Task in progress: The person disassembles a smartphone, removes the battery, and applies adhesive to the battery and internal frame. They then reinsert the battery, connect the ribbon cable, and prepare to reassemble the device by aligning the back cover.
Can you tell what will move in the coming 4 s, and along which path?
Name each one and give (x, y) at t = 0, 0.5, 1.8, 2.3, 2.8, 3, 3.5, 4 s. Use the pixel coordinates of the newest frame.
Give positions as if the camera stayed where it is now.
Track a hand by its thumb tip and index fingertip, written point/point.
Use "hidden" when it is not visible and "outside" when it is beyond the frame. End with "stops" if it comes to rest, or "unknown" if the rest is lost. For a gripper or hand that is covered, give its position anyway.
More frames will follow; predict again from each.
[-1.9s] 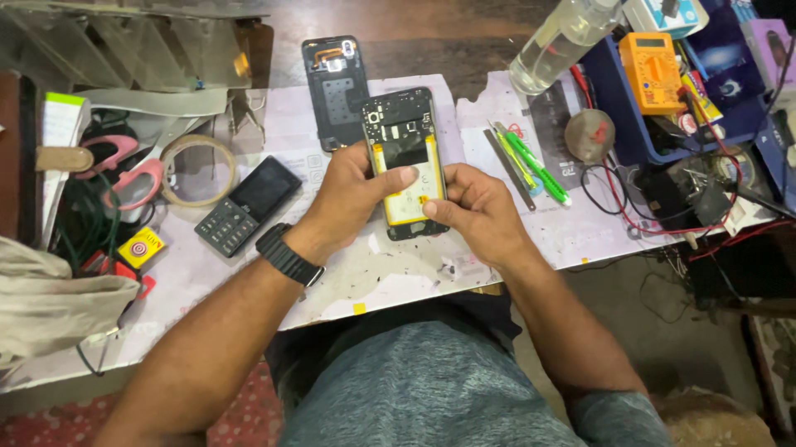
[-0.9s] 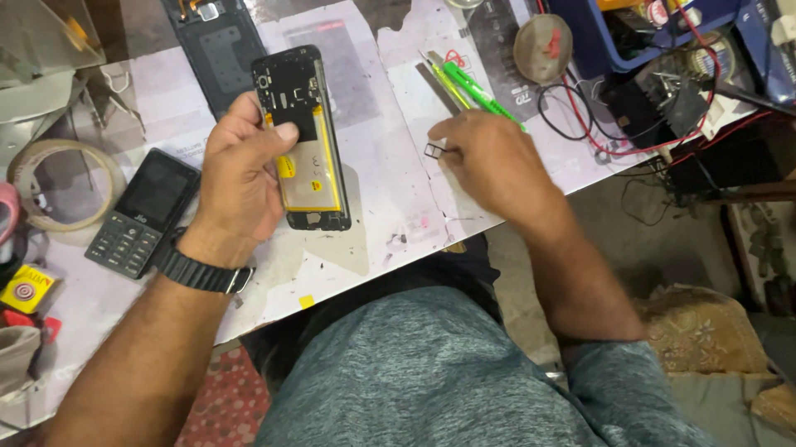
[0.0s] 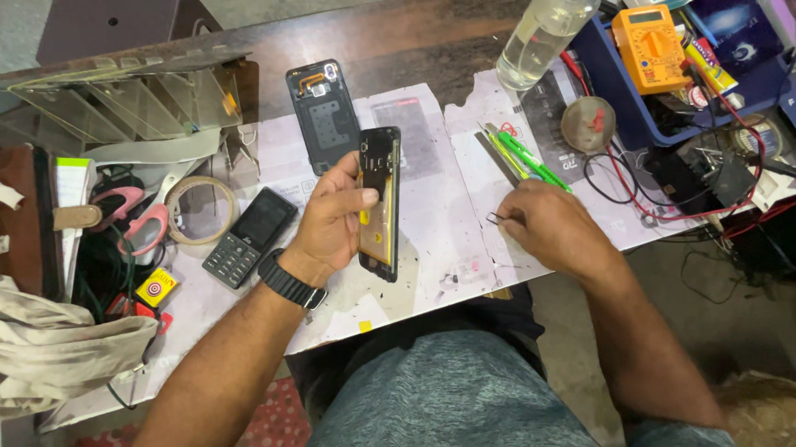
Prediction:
opened smartphone with yellow-edged battery: (378, 204) (381, 202) (395, 201) stops
small black SIM tray: (495, 219) (433, 162) (437, 168) (442, 168) (436, 172) (437, 171) stops
left hand: (373, 196)/(384, 161) (380, 194)/(383, 162) (399, 203)/(392, 167) (396, 202)/(394, 167) (396, 204)/(396, 169) (397, 205)/(398, 169) (397, 201)/(388, 167) (398, 199)/(391, 169)
right hand: (504, 224)/(506, 215) (445, 175)/(441, 165) (445, 171)/(444, 165) (458, 165)/(440, 146) (449, 172)/(437, 147) (449, 172)/(435, 150) (434, 174)/(433, 178) (453, 164)/(450, 173)

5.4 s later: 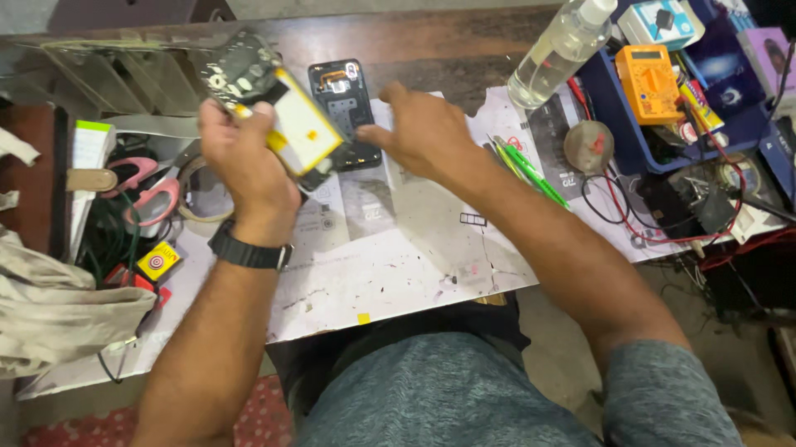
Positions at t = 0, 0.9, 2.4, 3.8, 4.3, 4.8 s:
opened smartphone with yellow-edged battery: (276, 109) (311, 121) (418, 217) stops
dark phone back cover with orange ribbon cable: (345, 114) (396, 126) (413, 184) (403, 197) (403, 203) (387, 164)
left hand: (271, 111)/(250, 92) (305, 113)/(306, 87) (391, 185)/(395, 168) (391, 190)/(405, 165) (394, 194)/(411, 174) (373, 165)/(379, 144)
right hand: (363, 138)/(390, 99) (414, 139)/(418, 135) (440, 208)/(448, 184) (454, 182)/(453, 138) (451, 186)/(452, 144) (470, 158)/(471, 130)

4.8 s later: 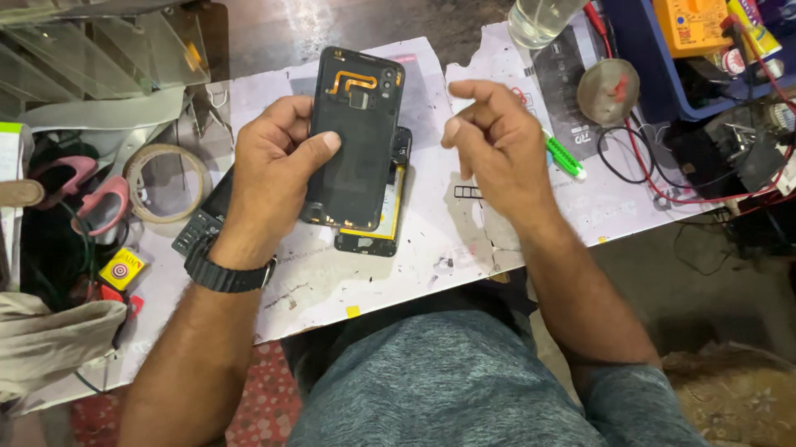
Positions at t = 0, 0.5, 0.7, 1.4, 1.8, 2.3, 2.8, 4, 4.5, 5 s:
opened smartphone with yellow-edged battery: (386, 202) (361, 192) (356, 188) (366, 167) (384, 161) (405, 145) (386, 159) (419, 168) (425, 189) (434, 183)
dark phone back cover with orange ribbon cable: (352, 139) (307, 103) (289, 89) (294, 101) (281, 95) (281, 97) (307, 114) (311, 114) (322, 118) (325, 120)
left hand: (335, 141)/(340, 115) (291, 107)/(283, 84) (274, 96)/(262, 76) (283, 111)/(268, 89) (267, 100)/(256, 88) (267, 99)/(256, 90) (290, 115)/(286, 104) (297, 116)/(292, 107) (305, 119)/(300, 105) (308, 120)/(304, 114)
right hand: (449, 124)/(450, 89) (349, 222)/(381, 144) (334, 233)/(363, 156) (380, 211)/(396, 143) (410, 193)/(418, 125) (494, 147)/(411, 121) (424, 195)/(411, 142) (455, 191)/(430, 146) (456, 197)/(416, 154) (497, 187)/(395, 144)

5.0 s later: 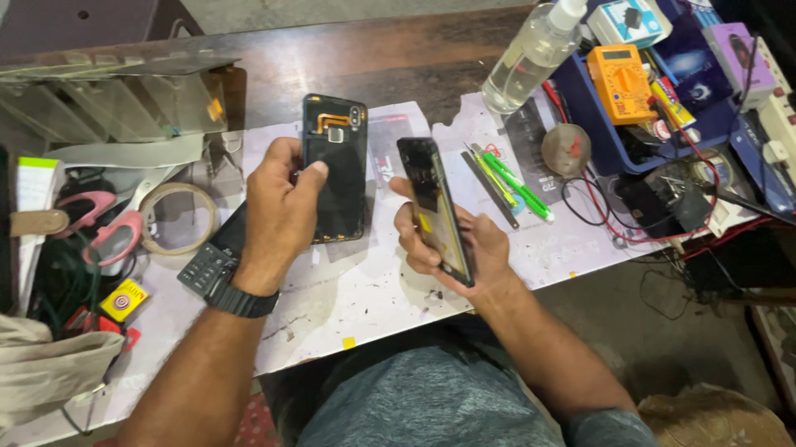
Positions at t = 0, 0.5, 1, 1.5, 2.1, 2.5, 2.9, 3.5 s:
opened smartphone with yellow-edged battery: (437, 212) (441, 190) (422, 186) (408, 182) (426, 189) (390, 186) (385, 190) (374, 199)
dark phone back cover with orange ribbon cable: (335, 168) (339, 173) (343, 172) (343, 175) (332, 185) (338, 191) (338, 192) (339, 197)
left hand: (320, 167)/(317, 163) (330, 182)/(318, 170) (335, 191)/(324, 185) (339, 197)/(327, 192) (322, 182)/(311, 178) (324, 188)/(316, 184) (327, 191)/(318, 186) (344, 195)/(326, 191)
right hand: (484, 220)/(396, 187) (485, 202)/(394, 167) (461, 191)/(380, 165) (444, 188)/(371, 169) (441, 182)/(403, 170) (400, 181)/(380, 182) (389, 183)/(373, 188) (374, 190)/(372, 206)

